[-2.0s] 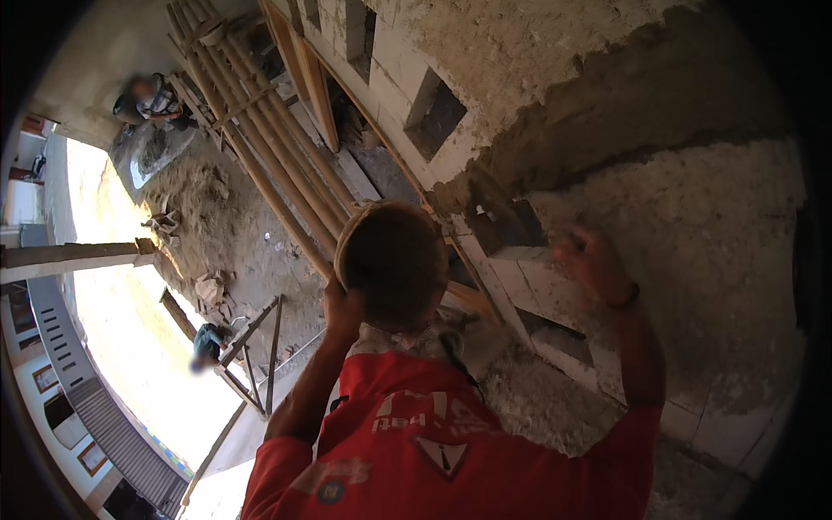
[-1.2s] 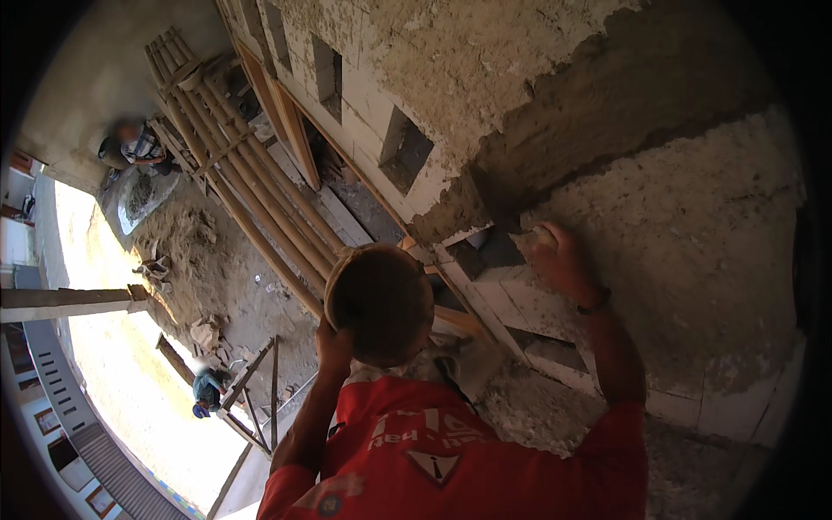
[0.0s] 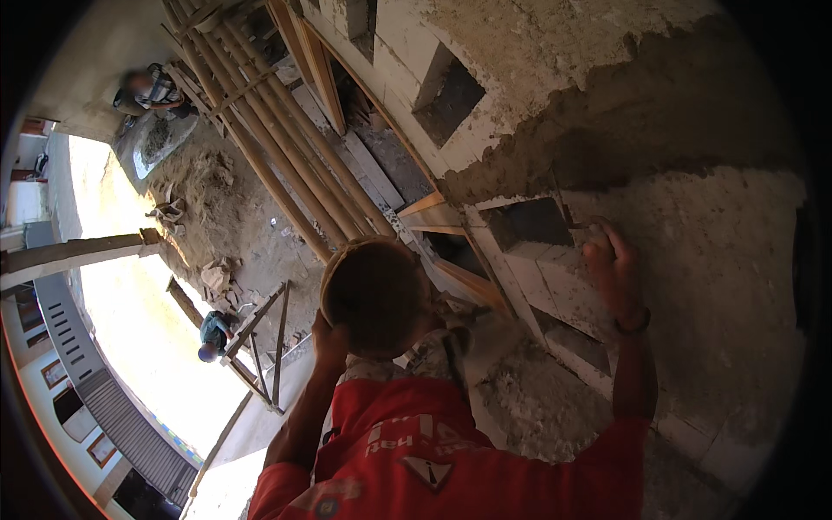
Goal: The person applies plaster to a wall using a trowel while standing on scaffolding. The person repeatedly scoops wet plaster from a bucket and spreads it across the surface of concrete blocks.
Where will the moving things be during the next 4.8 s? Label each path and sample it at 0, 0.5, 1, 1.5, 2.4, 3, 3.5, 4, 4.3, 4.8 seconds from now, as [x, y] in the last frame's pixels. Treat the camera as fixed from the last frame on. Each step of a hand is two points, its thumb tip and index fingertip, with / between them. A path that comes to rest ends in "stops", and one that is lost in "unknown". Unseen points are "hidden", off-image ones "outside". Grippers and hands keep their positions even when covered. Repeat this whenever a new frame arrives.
small plaster bucket: [376, 298] [405, 284] [445, 266] [431, 254] [402, 244] [412, 235] [410, 234] [406, 235] [404, 235] [393, 240]
pointed steel trowel: [564, 208] [467, 269] [459, 276] [442, 276] [460, 222] [436, 236] [419, 240] [414, 241] [420, 235] [429, 218]
left hand: [341, 326]/[338, 303] [372, 307]/[368, 284] [410, 280]/[403, 254] [397, 274]/[392, 248] [378, 255]/[374, 241] [390, 242]/[390, 226] [392, 240]/[394, 225] [386, 243]/[387, 228] [385, 245]/[385, 232] [374, 251]/[375, 237]
right hand: [583, 247]/[585, 225] [514, 301]/[508, 285] [484, 299]/[485, 289] [472, 301]/[474, 283] [495, 252]/[501, 240] [462, 254]/[460, 244] [434, 256]/[434, 248] [435, 256]/[435, 246] [440, 252]/[439, 240] [451, 236]/[453, 228]

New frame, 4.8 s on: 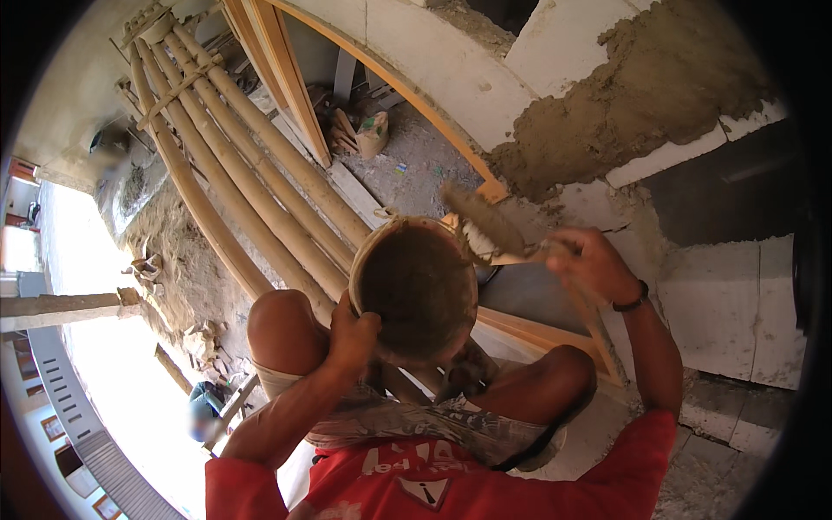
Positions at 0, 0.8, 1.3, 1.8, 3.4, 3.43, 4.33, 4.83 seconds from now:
small plaster bucket: [413, 291] [435, 278] [434, 282] [441, 278] [438, 278] [438, 276] [446, 276] [448, 275]
pointed steel trowel: [494, 229] [472, 254] [441, 293] [467, 280] [488, 277] [488, 274] [451, 286] [499, 257]
left hand: [375, 321]/[374, 289] [398, 304]/[390, 268] [398, 308]/[391, 275] [401, 309]/[398, 272] [397, 311]/[394, 273] [399, 311]/[395, 272] [406, 309]/[399, 269] [405, 308]/[403, 267]
right hand: [553, 263]/[547, 245] [517, 280]/[510, 266] [477, 314]/[469, 297] [511, 307]/[511, 284] [550, 300]/[545, 279] [548, 298]/[542, 278] [497, 312]/[499, 292] [556, 303]/[563, 276]

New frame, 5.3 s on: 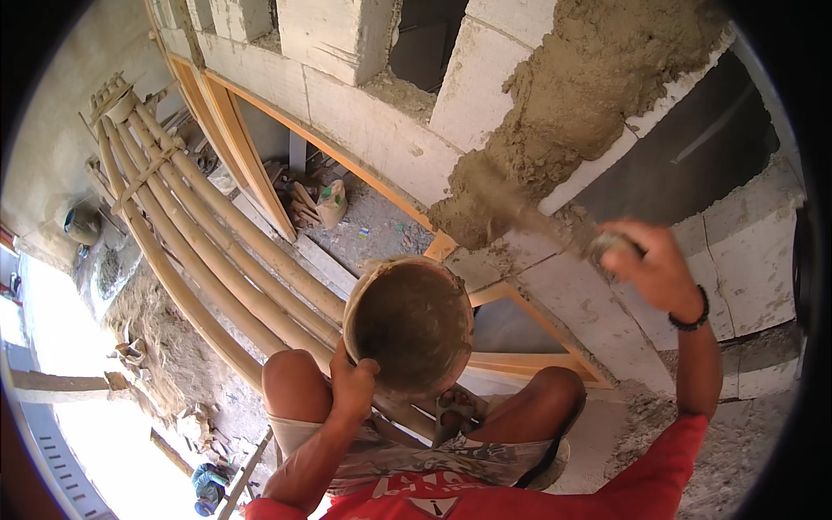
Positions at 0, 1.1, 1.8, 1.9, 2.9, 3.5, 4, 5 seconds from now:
pointed steel trowel: [533, 218] [533, 201] [637, 122] [638, 130] [700, 132] hidden [680, 113] [520, 274]
right hand: [628, 256]/[618, 229] [596, 240]/[595, 220] [712, 205]/[717, 164] [713, 210]/[718, 168] [767, 174]/[753, 136] unknown

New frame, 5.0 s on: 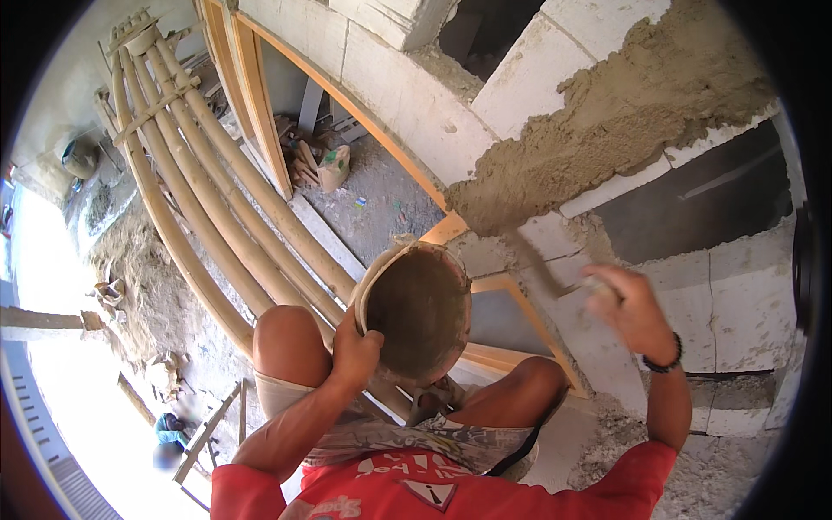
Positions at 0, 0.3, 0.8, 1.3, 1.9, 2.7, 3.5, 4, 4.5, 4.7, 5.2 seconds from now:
small plaster bucket: [412, 312] [410, 309] [410, 305] [406, 299] [382, 300] [397, 307] [405, 310] [404, 307] [409, 306] [411, 305] [424, 309]
pointed steel trowel: [541, 269] [461, 290] [412, 320] [420, 312] [467, 271] [467, 237] [558, 200] [670, 141] [761, 105] hidden hidden
left hand: [375, 339]/[375, 305] [376, 336]/[373, 301] [378, 332]/[371, 298] [369, 332]/[363, 301] [350, 338]/[342, 309] [363, 340]/[357, 310] [367, 342]/[364, 313] [364, 340]/[361, 310] [369, 334]/[364, 303] [376, 336]/[370, 304] [381, 341]/[373, 308]
right hand: [591, 302]/[588, 274] [508, 312]/[509, 305] [455, 336]/[450, 321] [466, 331]/[464, 315] [534, 298]/[529, 277] [501, 266]/[506, 249] [611, 253]/[618, 225] [726, 225]/[728, 195] unknown

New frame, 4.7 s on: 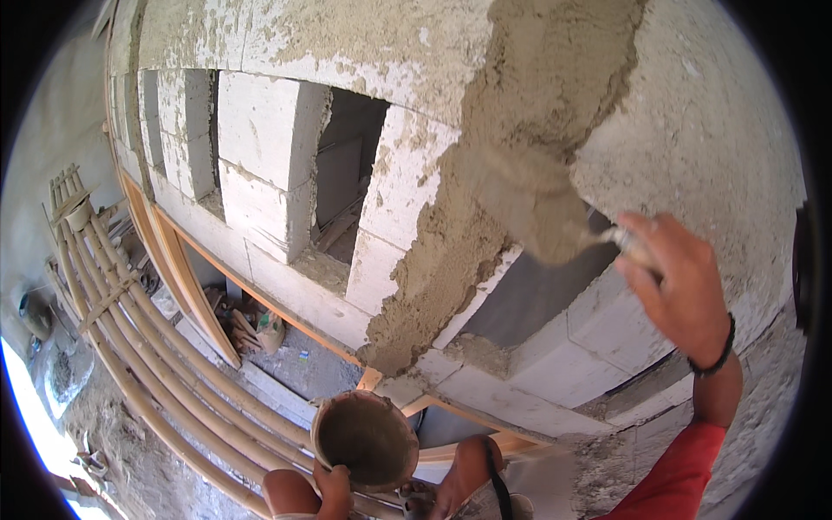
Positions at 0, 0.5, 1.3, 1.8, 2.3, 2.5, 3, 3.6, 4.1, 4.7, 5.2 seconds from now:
small plaster bucket: [364, 441] [373, 441] [245, 482] outside outside outside outside hidden outside outside outside
pointed steel trowel: [543, 214] [602, 122] [567, 424] [517, 363] [471, 358] [479, 361] [491, 393] [478, 374] [369, 295] [227, 229] [266, 270]
left hand: [347, 469]/[335, 448] [350, 471]/[337, 451] outside unknown
right hand: [631, 269]/[629, 222] [672, 176]/[652, 163] [642, 419]/[620, 403] [618, 364]/[590, 352] [568, 361]/[539, 343] [572, 365]/[544, 347] [568, 401]/[544, 377] [554, 385]/[532, 377] [453, 296]/[441, 298] [271, 225]/[279, 242] [303, 277]/[319, 277]

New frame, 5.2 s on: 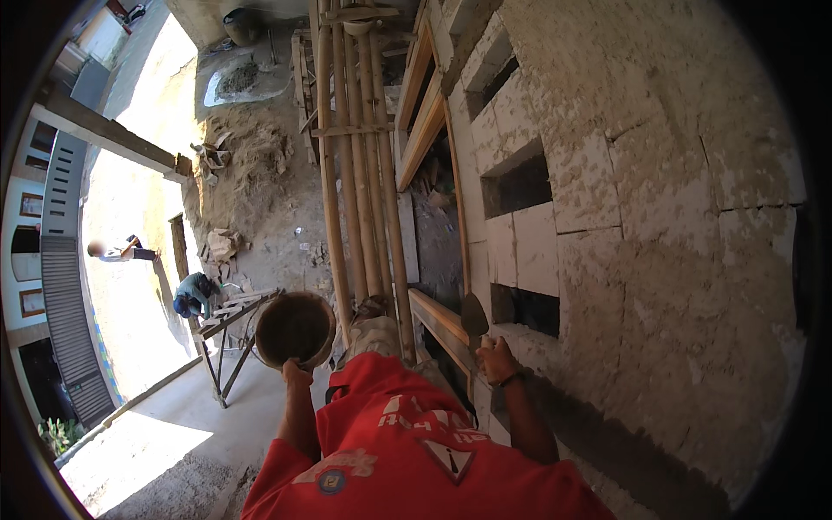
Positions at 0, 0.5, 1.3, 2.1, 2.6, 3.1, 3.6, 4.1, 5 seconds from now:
small plaster bucket: [295, 331] [289, 321] [275, 292] [272, 250] [274, 205] [292, 139] [304, 118] [303, 134] [311, 133]
pointed steel trowel: [474, 318] [474, 312] [466, 314] [472, 247] [463, 179] [468, 158] [480, 148] [491, 157] [496, 155]
left hand: [301, 358]/[298, 358] [287, 345]/[284, 342] [280, 324]/[277, 319] [282, 287]/[273, 288] [273, 236]/[264, 236] [285, 165]/[278, 164] [287, 131]/[291, 136] [288, 155]/[286, 158] [309, 148]/[306, 147]
right hand: [480, 348]/[486, 341] [482, 343]/[488, 339] [470, 343]/[476, 339] [468, 263]/[466, 275] [460, 193]/[451, 201] [459, 171]/[451, 177] [468, 160]/[458, 165] [483, 168]/[475, 173] [481, 161]/[474, 167]

